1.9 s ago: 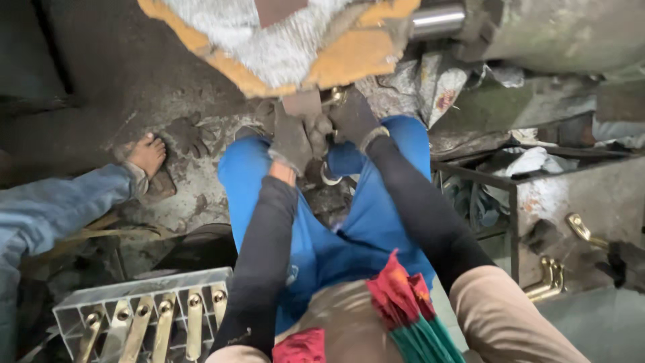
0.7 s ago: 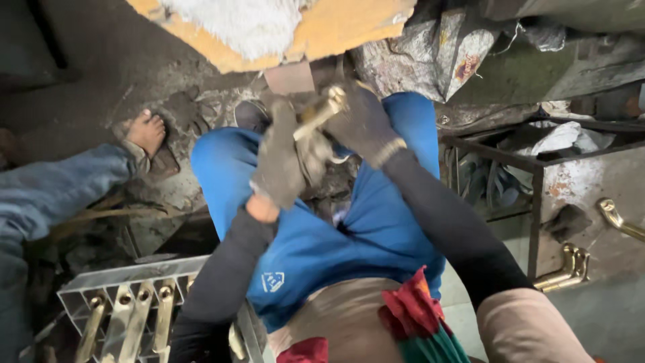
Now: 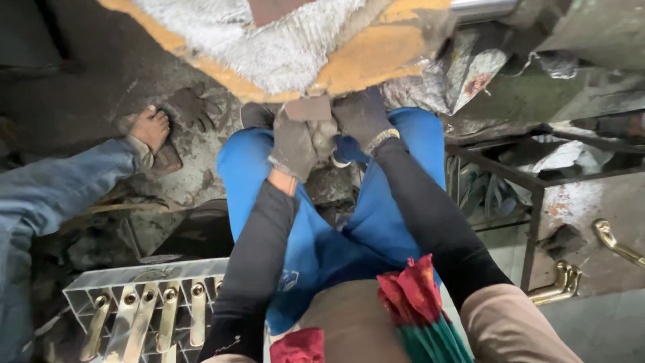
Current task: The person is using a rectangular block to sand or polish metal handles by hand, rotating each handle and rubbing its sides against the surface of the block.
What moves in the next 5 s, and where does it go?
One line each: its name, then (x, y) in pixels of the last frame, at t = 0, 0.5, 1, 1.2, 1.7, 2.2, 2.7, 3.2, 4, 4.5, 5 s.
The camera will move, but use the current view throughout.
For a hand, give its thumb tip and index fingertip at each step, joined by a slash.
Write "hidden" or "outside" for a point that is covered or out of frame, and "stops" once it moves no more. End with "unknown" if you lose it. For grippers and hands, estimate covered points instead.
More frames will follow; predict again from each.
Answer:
brass lever handle: (358, 171) (380, 200) (354, 163) (325, 118) (333, 97) (325, 109) (343, 151) (365, 204) (426, 263) (362, 177) hidden
dark rectangular polishing block: (562, 241) (562, 241) (562, 241) (562, 241) (562, 241) (562, 241) (562, 241) (562, 241) (562, 241) (578, 232) (347, 113)
left hand: (293, 94)/(315, 104) (350, 222)/(367, 204) (323, 179)/(334, 169) (297, 116)/(326, 123) (294, 98)/(320, 105) (284, 94)/(324, 109) (299, 100)/(314, 94) (319, 183)/(355, 193) (421, 274)/(426, 250) (386, 213)/(377, 195) (353, 137)/(346, 133)
right hand: (333, 105)/(332, 89) (374, 182)/(386, 167) (351, 160)/(359, 134) (325, 112)/(337, 105) (330, 92)/(330, 80) (327, 103)/(332, 96) (334, 102)/(335, 80) (372, 197)/(381, 181) (416, 290)/(439, 271) (571, 218)/(577, 223) (345, 127)/(338, 120)

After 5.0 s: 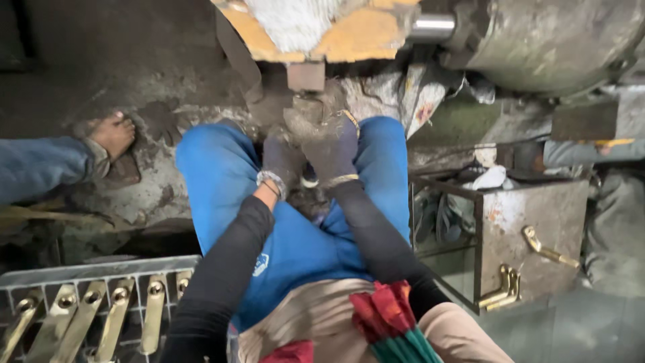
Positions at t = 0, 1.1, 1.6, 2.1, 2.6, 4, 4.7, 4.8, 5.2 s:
brass lever handle: hidden (383, 210) (307, 135) (315, 140) hidden (320, 182) (298, 166) (301, 161) (331, 194)
dark rectangular polishing block: (307, 107) (494, 246) stops
left hand: (311, 146)/(305, 142) (392, 258)/(380, 210) (289, 128)/(294, 109) (302, 132)/(306, 119) (290, 108)/(296, 102) (285, 177)/(289, 153) (303, 117)/(308, 112) (293, 101)/(301, 100) (304, 189)/(304, 163)
right hand: (305, 126)/(299, 118) (409, 225)/(427, 195) (293, 165)/(291, 149) (283, 140)/(285, 141) (296, 136)/(292, 135) (289, 204)/(291, 186) (308, 157)/(294, 147) (308, 155)/(295, 141) (310, 229)/(316, 217)

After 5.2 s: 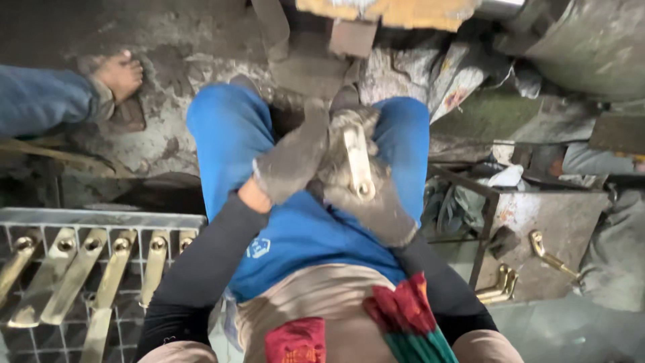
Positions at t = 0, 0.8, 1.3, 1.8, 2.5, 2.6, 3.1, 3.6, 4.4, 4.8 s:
brass lever handle: (358, 161) (331, 109) (327, 84) (356, 218) (121, 294) (82, 318) (126, 275) hidden hidden (144, 352)
brass lever handle: (550, 257) (550, 257) (550, 257) (550, 257) (550, 257) (550, 257) (550, 257) (550, 257) (523, 264) (403, 252)
left hand: (329, 153)/(332, 125) (309, 112)/(311, 99) (310, 75)/(309, 56) (311, 193)/(321, 177) (135, 285)/(121, 244) (89, 337)/(58, 298) (142, 280)/(125, 277) (206, 260)/(182, 233) (319, 277)/(314, 238) (391, 240)/(388, 207)
right hand: (332, 195)/(340, 183) (317, 119)/(322, 112) (316, 114)/(311, 94) (335, 247)/(341, 226) (308, 212)/(309, 199) (306, 197)/(307, 183) (310, 183)/(310, 179) (326, 185)/(320, 176) (527, 266)/(532, 266) (424, 251)/(429, 246)

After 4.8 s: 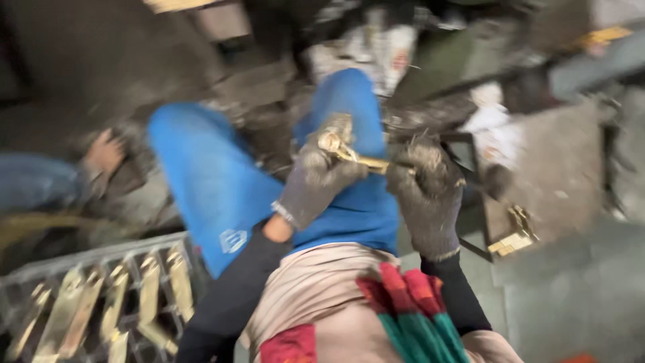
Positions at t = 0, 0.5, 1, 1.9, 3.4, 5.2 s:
brass lever handle: (355, 156) (303, 175) (297, 183) (303, 114) (307, 181) (327, 205)
left hand: (355, 162)/(350, 133) (276, 145)/(297, 131) (283, 153)/(298, 141) (298, 103)/(306, 103) (309, 167)/(302, 134) (307, 204)/(302, 174)
right hand: (398, 169)/(402, 163) (296, 191)/(307, 170) (293, 216)/(306, 181) (294, 127)/(299, 118) (318, 192)/(332, 183) (350, 193)/(343, 183)

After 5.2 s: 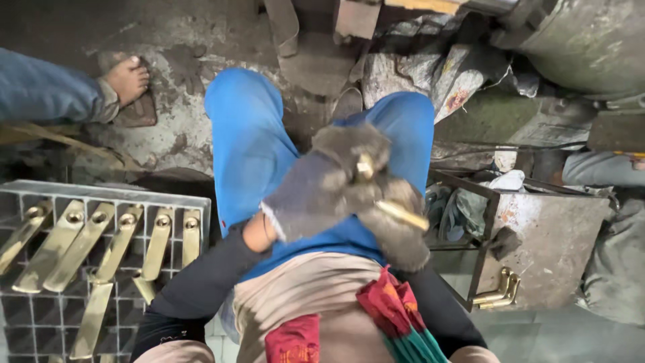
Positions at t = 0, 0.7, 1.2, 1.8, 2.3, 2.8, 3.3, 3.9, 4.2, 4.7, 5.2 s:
brass lever handle: (385, 202) (384, 194) (366, 107) (371, 128) (377, 161) (348, 140) (334, 107) (324, 84) (358, 168) (367, 182) (333, 114)
left hand: (358, 195)/(361, 164) (374, 173)/(380, 158) (354, 83)/(347, 86) (361, 142)/(358, 106) (399, 216)/(408, 185) (332, 162)/(331, 143) (324, 117)/(324, 100) (311, 87)/(313, 69) (336, 188)/(333, 161) (333, 206)/(331, 190) (320, 129)/(315, 115)
right hand: (379, 192)/(376, 180) (362, 215)/(358, 201) (342, 119)/(337, 102) (363, 151)/(360, 140) (374, 197)/(384, 163) (343, 119)/(342, 112) (329, 85)/(329, 77) (329, 92)/(319, 80) (365, 145)/(375, 131) (378, 164)/(392, 151) (328, 79)/(329, 80)

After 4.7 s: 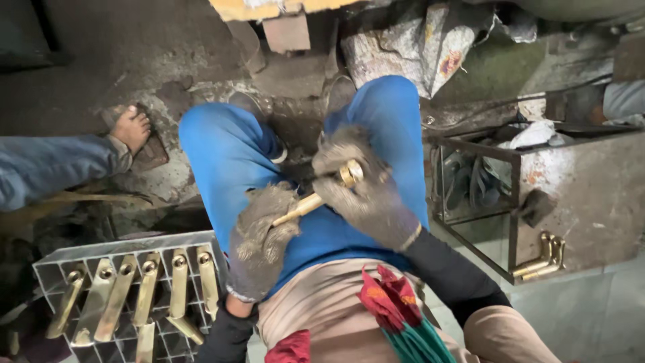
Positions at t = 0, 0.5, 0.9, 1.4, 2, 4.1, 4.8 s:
brass lever handle: (317, 199) (293, 130) (296, 121) (310, 144) (390, 243) (422, 158) (336, 112)
left hand: (295, 226)/(290, 211) (282, 148)/(276, 135) (280, 144)/(277, 132) (289, 163)/(290, 157) (358, 262)/(362, 257) (410, 206)/(412, 188) (304, 94)/(316, 97)
right hand: (317, 181)/(323, 166) (279, 98)/(283, 97) (286, 92)/(280, 83) (307, 118)/(306, 107) (408, 223)/(410, 201) (510, 163)/(466, 137) (335, 124)/(320, 111)

